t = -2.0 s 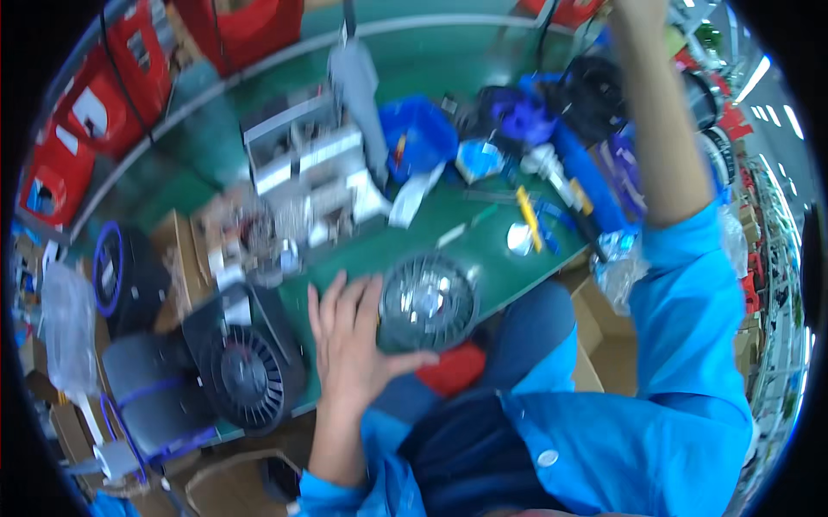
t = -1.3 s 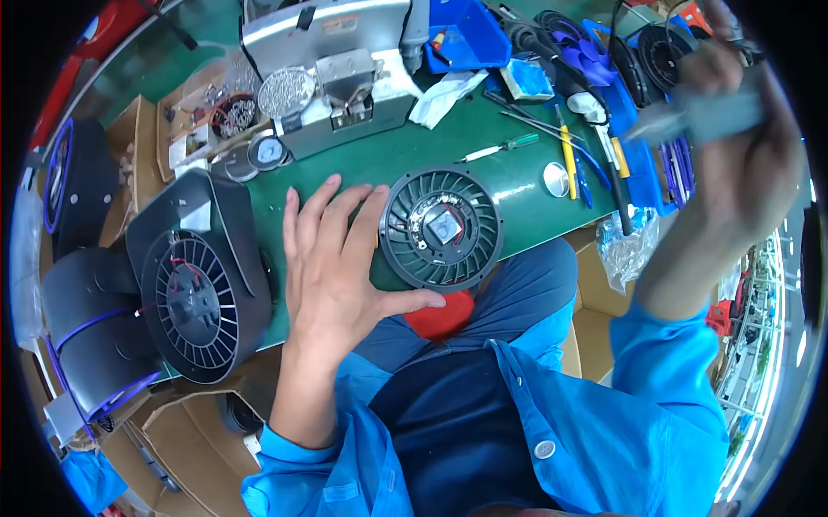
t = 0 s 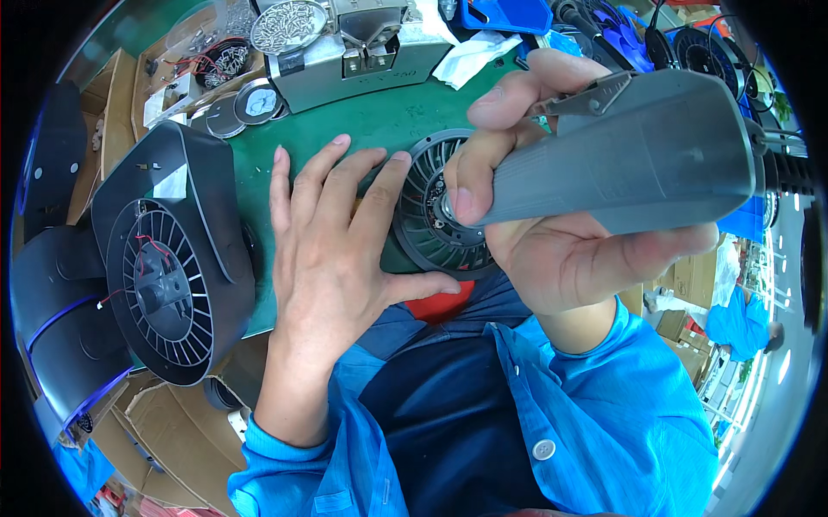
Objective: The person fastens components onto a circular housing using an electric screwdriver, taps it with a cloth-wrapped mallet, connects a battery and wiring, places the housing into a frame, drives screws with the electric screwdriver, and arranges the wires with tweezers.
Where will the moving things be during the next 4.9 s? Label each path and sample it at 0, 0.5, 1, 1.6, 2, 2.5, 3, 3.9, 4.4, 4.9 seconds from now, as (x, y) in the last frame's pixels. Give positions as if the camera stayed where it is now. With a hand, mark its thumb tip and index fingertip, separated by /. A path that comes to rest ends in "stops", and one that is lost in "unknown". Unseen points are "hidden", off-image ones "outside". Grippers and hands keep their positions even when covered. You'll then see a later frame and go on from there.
grey electric screwdriver: (611, 158) (610, 172) (605, 197) (603, 207) (600, 178) (675, 172) (619, 149) hidden hidden hidden
right hand: (711, 254)/(569, 34) (729, 268)/(557, 39) (705, 303)/(552, 61) (719, 275)/(524, 65) (717, 278)/(497, 85) (755, 270)/(698, 68) (705, 229)/(559, 45) unknown

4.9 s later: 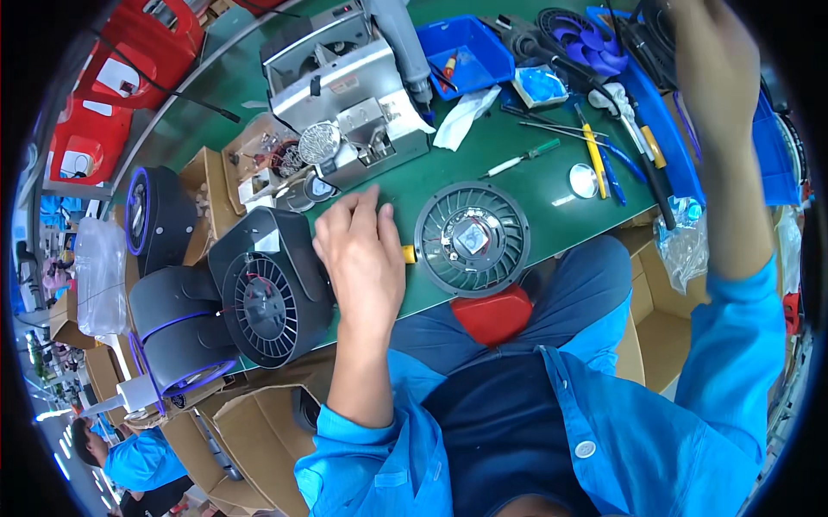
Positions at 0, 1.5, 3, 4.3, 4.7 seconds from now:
round dark grey vaned housing: (472, 239) (472, 238) (528, 228) (474, 232) (476, 231)
yellow battery with wire lead: (404, 255) (431, 288) hidden (366, 262) (366, 262)
curved black circuit board: (458, 222) (470, 211) hidden (475, 208) (486, 209)
left hand: (394, 218)/(385, 198) (441, 254)/(434, 230) (449, 228)/(449, 221) (416, 237)/(410, 203) (420, 239)/(406, 200)
right hand: (614, 44)/(613, 25) (495, 316)/(489, 175) (544, 316)/(524, 162) (508, 235)/(504, 213) (499, 237)/(494, 216)

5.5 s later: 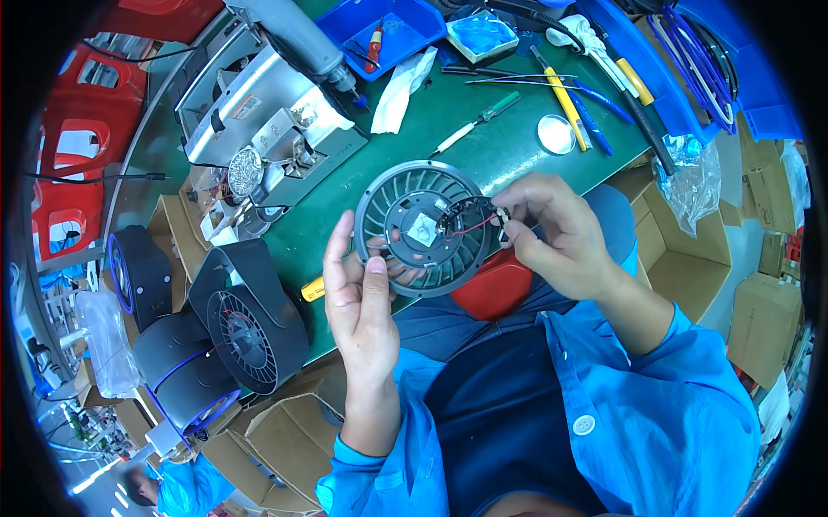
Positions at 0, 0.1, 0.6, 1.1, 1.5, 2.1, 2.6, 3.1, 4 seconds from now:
round dark grey vaned housing: (422, 229) (422, 229) (430, 237) (448, 228) stops
cloth-wrapped mallet: (615, 75) (615, 75) (615, 75) (615, 75) (615, 75) (593, 69) (687, 132) (590, 288) (584, 259)
white-handled punch tool: (617, 75) (617, 75) (617, 75) (617, 75) (617, 75) (599, 76) (640, 123) (387, 274) (387, 171)
curved black circuit board: (471, 206) (477, 197) (489, 197) (472, 160) stops
left hand: (372, 256)/(343, 215) (378, 263)/(343, 221) (412, 289)/(364, 246) (457, 304)/(387, 266) (469, 283)/(395, 263) (470, 290)/(394, 253) (495, 312)/(462, 280) (417, 263)/(402, 237) (408, 183)/(396, 162)
right hand: (508, 236)/(499, 215) (506, 239)/(499, 209) (505, 261)/(499, 227) (478, 230)/(489, 197) (623, 116)/(640, 99) (600, 94)/(613, 91) (642, 158)/(639, 167) (535, 368)/(534, 348) (569, 312)/(545, 280)

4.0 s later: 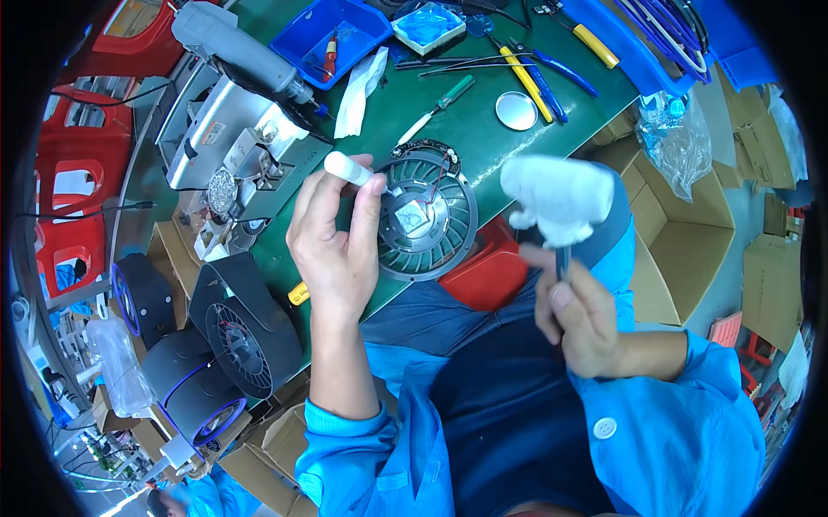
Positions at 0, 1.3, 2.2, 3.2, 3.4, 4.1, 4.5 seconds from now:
cloth-wrapped mallet: (560, 233) (407, 60) (399, 154) (582, 148) (538, 180) (464, 252) (537, 142)
white-handled punch tool: (354, 172) (345, 170) hidden (379, 245) (391, 234) (399, 221) (404, 212)
left hand: (375, 181)/(361, 163) (379, 182)/(368, 160) (393, 186)/(384, 161) (397, 242)/(387, 225) (412, 239)/(404, 224) (432, 237)/(425, 216) (426, 230)/(420, 209)
right hand: (552, 290)/(526, 260) (561, 166)/(441, 82) (560, 182)/(457, 156) (621, 225)/(595, 148) (594, 245)/(568, 189) (604, 269)/(519, 250) (589, 268)/(519, 236)

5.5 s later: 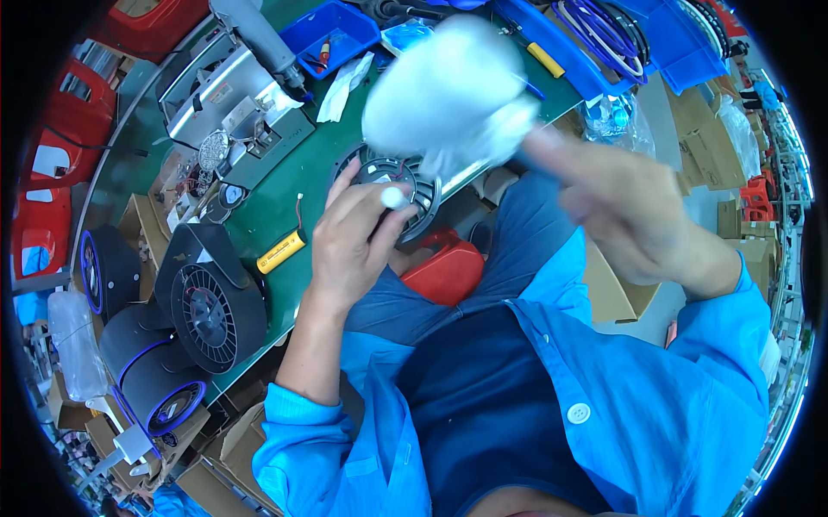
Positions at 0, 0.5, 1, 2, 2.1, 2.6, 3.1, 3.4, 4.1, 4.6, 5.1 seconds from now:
cloth-wrapped mallet: (489, 125) (563, 122) (542, 140) (461, 170) (437, 209) (508, 108) (506, 82) (489, 100) (376, 124) (374, 136) outside
white-handled punch tool: (395, 198) (258, 215) (262, 225) hidden hidden (367, 217) (334, 163) (319, 168) hidden hidden (327, 173)
left hand: (409, 212)/(405, 196) (234, 229)/(254, 194) (229, 250)/(236, 205) (381, 230)/(372, 205) (387, 231)/(383, 206) (376, 221)/(367, 194) (350, 172)/(337, 148) (334, 179)/(321, 153) (346, 193)/(340, 163) (364, 187)/(354, 163) (342, 178)/(333, 155)
right hand: (579, 190)/(542, 121) (590, 188)/(572, 134) (575, 199)/(555, 145) (547, 219)/(494, 174) (538, 232)/(470, 202) (548, 213)/(506, 140) (564, 150)/(532, 85) (546, 159)/(508, 101) (513, 169)/(436, 118) (504, 166)/(417, 130) (539, 94)/(497, 16)

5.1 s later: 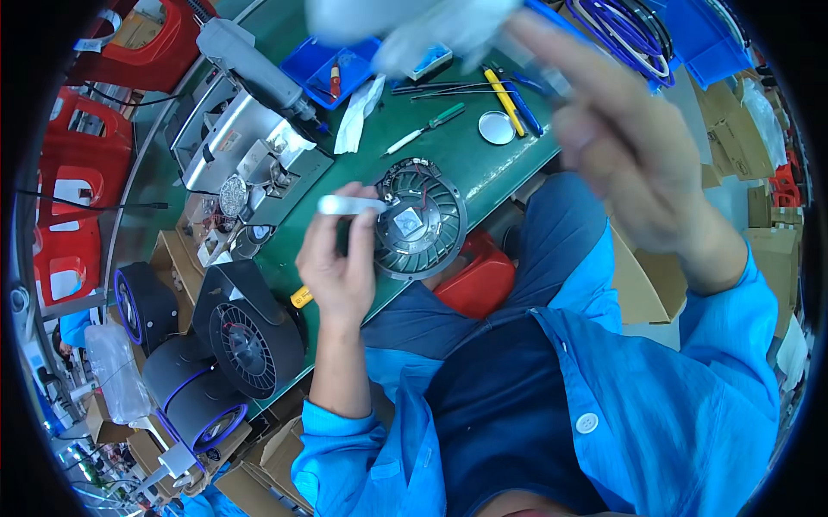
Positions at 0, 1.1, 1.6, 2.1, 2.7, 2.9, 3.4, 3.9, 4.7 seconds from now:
round dark grey vaned housing: (410, 224) (410, 224) (404, 219) (352, 227) (424, 237) (414, 234) stops
cloth-wrapped mallet: (446, 26) (549, 96) stops
white-handled punch tool: (352, 206) (495, 257) (534, 102) stops
curved black circuit board: (411, 164) (411, 164) (402, 161) (407, 163) (414, 167) (437, 182) (424, 188) (400, 200) (390, 225)
left hand: (367, 210)/(356, 186) (483, 300)/(465, 267) (419, 285)/(411, 268) (273, 306)/(284, 271) (428, 316)/(420, 299) (425, 304)/(416, 287) (431, 302)/(398, 279) (434, 305)/(391, 281) (397, 268)/(380, 239)
right hand: (562, 127)/(508, 42) (524, 267)/(507, 219) (530, 132)/(528, 104) (439, 235)/(428, 204) (490, 176)/(474, 158) (488, 177)/(474, 158) (447, 194)/(430, 173) (426, 196)/(413, 182) (432, 214)/(421, 203)

